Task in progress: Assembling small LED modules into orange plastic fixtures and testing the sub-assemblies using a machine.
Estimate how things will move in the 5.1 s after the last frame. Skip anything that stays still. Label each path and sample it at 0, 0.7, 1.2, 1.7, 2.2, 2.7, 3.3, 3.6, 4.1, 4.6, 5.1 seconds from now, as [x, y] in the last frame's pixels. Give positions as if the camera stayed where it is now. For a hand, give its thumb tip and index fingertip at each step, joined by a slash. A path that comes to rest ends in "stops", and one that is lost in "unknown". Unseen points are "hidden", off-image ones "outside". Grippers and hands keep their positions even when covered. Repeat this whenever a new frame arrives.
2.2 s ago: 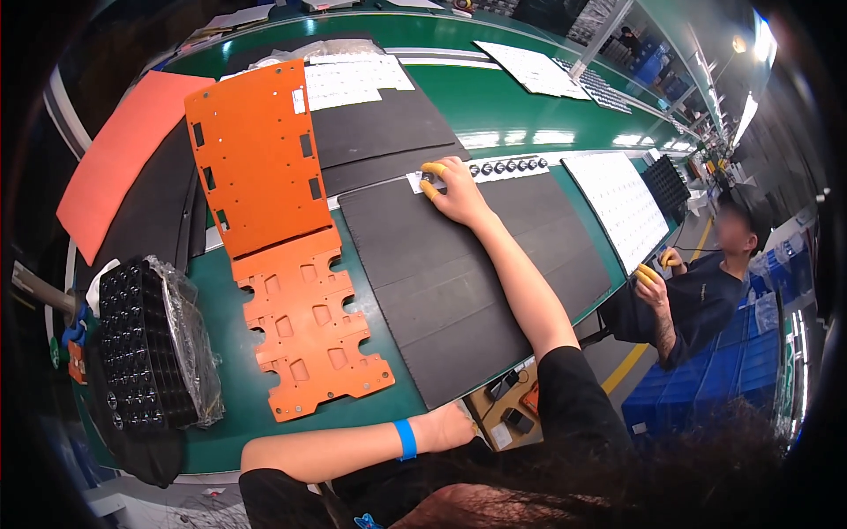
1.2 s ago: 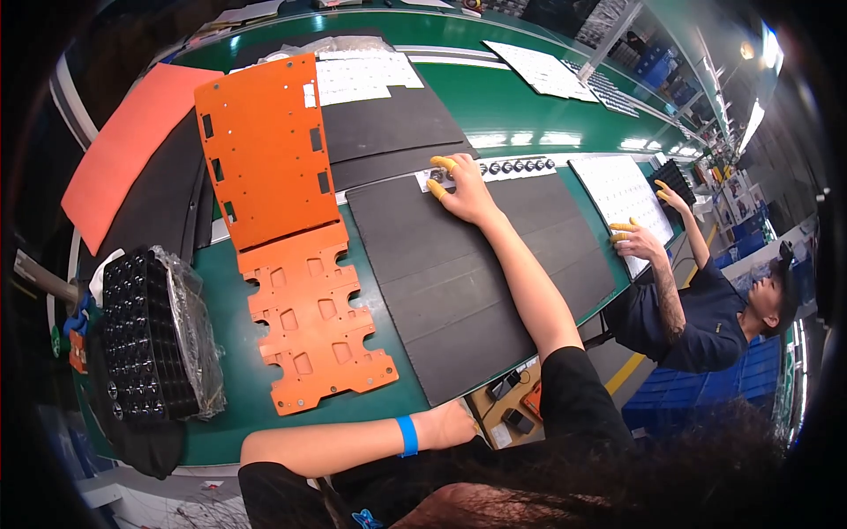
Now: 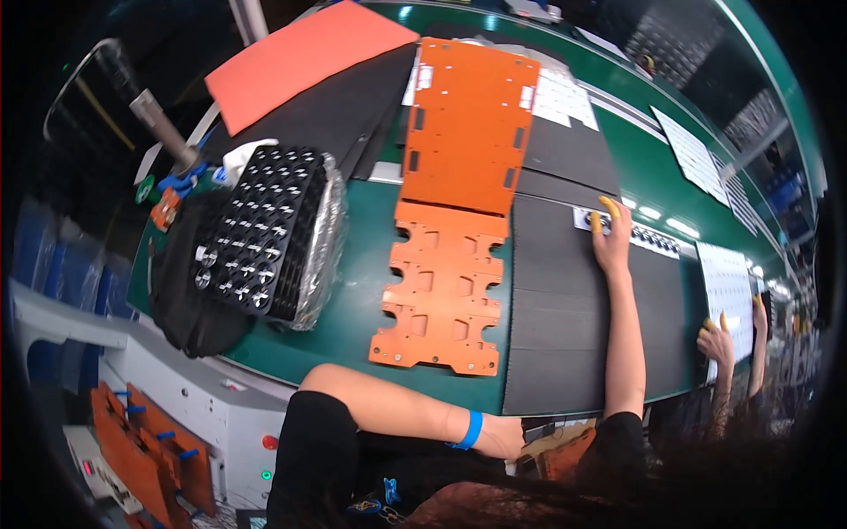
small white LED board: hidden hidden hidden hidden hidden [542, 153] [563, 242] [526, 229] [539, 241] [531, 245] hidden
round black LED lens: [208, 261] [208, 261] [208, 261] [208, 261] [208, 261] [208, 261] [208, 261] [208, 261] [210, 258] [212, 256] [354, 188]
left hand: [498, 446]/[499, 442] [498, 444]/[498, 439] [505, 448]/[505, 443] [515, 444]/[513, 439] [521, 445]/[521, 439] [514, 451]/[517, 444] [550, 246]/[544, 231] [521, 230]/[521, 231] [523, 251]/[525, 238] [518, 265]/[519, 245] [506, 248]/[511, 242]
right hand: [597, 216]/[606, 199] [583, 218]/[585, 200] [537, 139]/[539, 128] [446, 150]/[445, 134] [447, 152]/[445, 135] [528, 164]/[531, 142] [550, 261]/[555, 225] [509, 209]/[502, 161] [245, 245]/[207, 237] [244, 251]/[216, 246] [377, 210]/[363, 164]

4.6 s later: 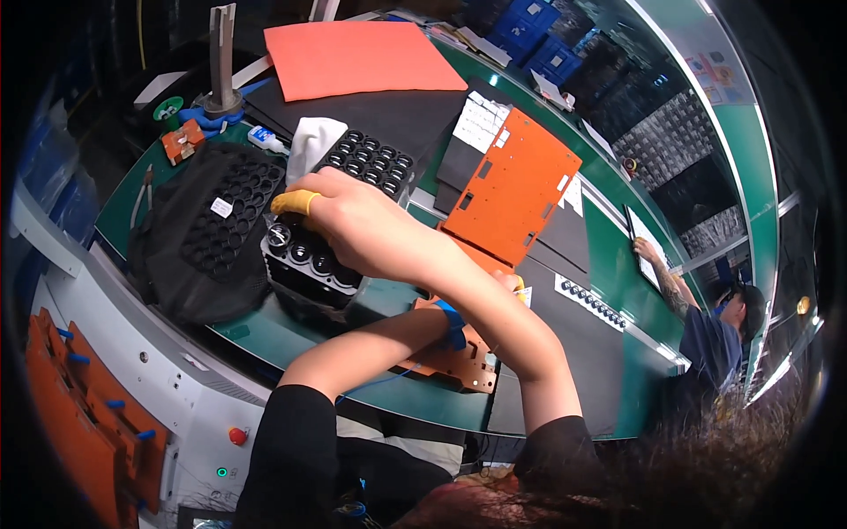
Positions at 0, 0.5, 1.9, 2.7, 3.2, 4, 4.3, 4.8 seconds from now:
small white LED board: [525, 296] hidden [523, 272] [524, 276] [520, 281] [509, 292] stops
round black LED lens: [290, 216] [485, 214] [508, 277] [507, 279] hidden hidden hidden hidden
left hand: [513, 309]/[514, 294] [508, 294]/[512, 290] [489, 281]/[500, 262] [494, 288]/[503, 269] [495, 290]/[502, 274] [480, 298]/[491, 287] stops
right hand: [318, 225]/[289, 207] [472, 236]/[484, 198] [499, 286]/[514, 277] [501, 286]/[514, 274] [507, 283]/[502, 283] [494, 293]/[491, 302] stops

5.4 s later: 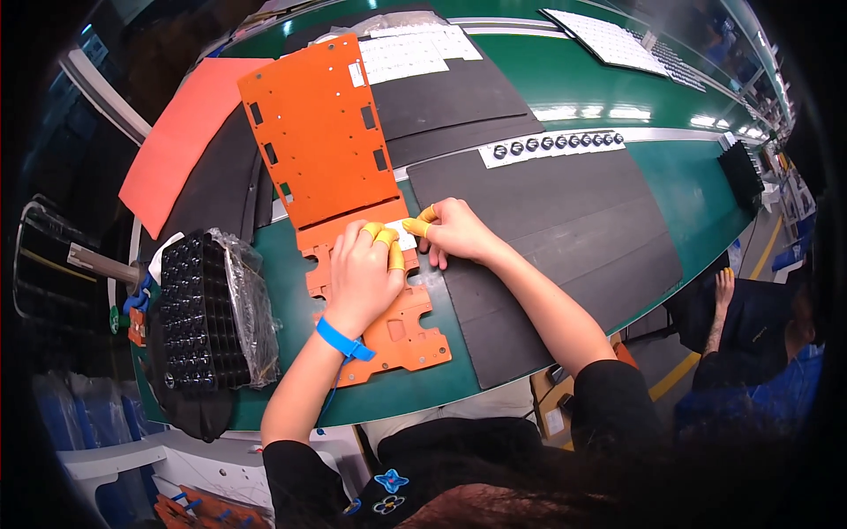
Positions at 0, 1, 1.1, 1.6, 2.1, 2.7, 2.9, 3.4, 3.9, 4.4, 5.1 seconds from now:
small white LED board: hidden [458, 63] [458, 67] [460, 95] [427, 193] [402, 217] [418, 216] [413, 211] [406, 208] stops
round black LED lens: hidden [172, 379] [172, 379] [172, 379] [172, 379] [172, 379] [172, 379] [178, 382] [259, 246] [414, 216] [405, 225]
left hand: [392, 250]/[392, 238] [413, 260]/[407, 249] [414, 260]/[407, 251] [417, 258]/[408, 254] [425, 232]/[400, 211] [409, 238]/[400, 227] [418, 233]/[406, 228] [414, 216]/[405, 215] [398, 224]/[398, 207] [392, 220]/[390, 198] [386, 232]/[389, 207]
right hand: [408, 225]/[418, 237] [452, 80]/[453, 57] [452, 80]/[452, 60] [456, 103]/[457, 78] [427, 192]/[414, 160] [266, 334]/[229, 316] [198, 387]/[164, 369] [189, 381]/[174, 373] [277, 260]/[249, 234] [418, 232]/[419, 204] [411, 238]/[412, 218]

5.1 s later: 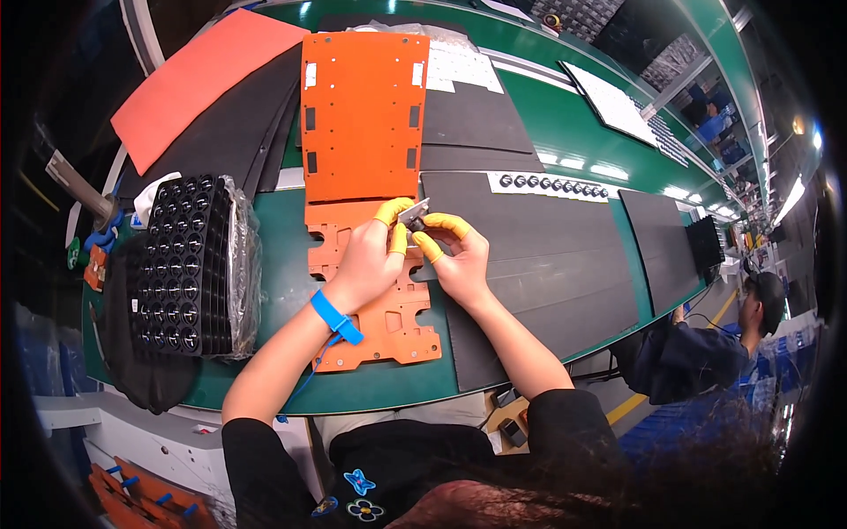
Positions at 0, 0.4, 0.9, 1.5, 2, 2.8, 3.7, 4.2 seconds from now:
small white LED board: [414, 212] [419, 216] [416, 226] [437, 270] [413, 272] stops
left hand: [399, 227]/[407, 205] [411, 241]/[417, 215] [416, 244]/[415, 217] [407, 263]/[434, 249] [388, 230]/[402, 221] [378, 231]/[398, 219] [388, 223]/[395, 201] [205, 283]/[151, 251]
right hand: [417, 239]/[422, 221] [423, 238]/[429, 219] [435, 227]/[437, 212] [441, 258]/[439, 260] [427, 271]/[433, 276] [417, 275]/[439, 281] [430, 227]/[444, 237] [420, 223]/[432, 230]

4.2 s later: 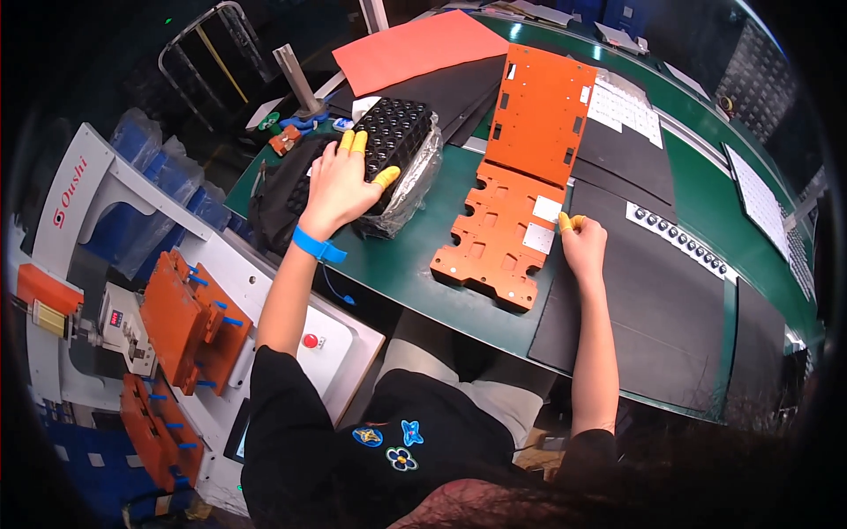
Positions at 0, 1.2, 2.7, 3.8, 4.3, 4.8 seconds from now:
black plastic lens tray: [373, 152] [304, 180] [304, 165] [258, 133] [299, 157] [307, 177]
left hand: [388, 169]/[358, 132] [322, 207]/[308, 179] [304, 205]/[306, 170] [273, 162]/[253, 147] [293, 187]/[276, 160] [321, 206]/[315, 173]

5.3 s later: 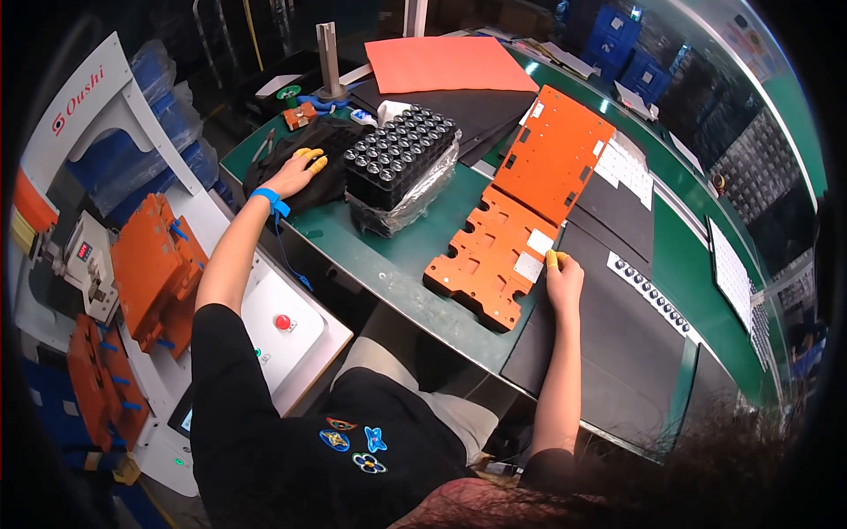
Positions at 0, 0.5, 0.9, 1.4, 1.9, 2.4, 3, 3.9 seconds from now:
left hand: [322, 170]/[318, 152] [290, 120]/[309, 107] [164, 392]/[167, 420] [252, 365]/[270, 384] [438, 295]/[454, 291] [532, 250]/[543, 243] [539, 252]/[545, 249] [553, 261]/[551, 250]
right hand: [550, 252]/[551, 255] [549, 255]/[551, 257] [546, 253]/[548, 256] [544, 254]/[548, 255] [544, 249]/[545, 253] [553, 253]/[550, 255] [560, 266]/[553, 267] [614, 205]/[621, 191]

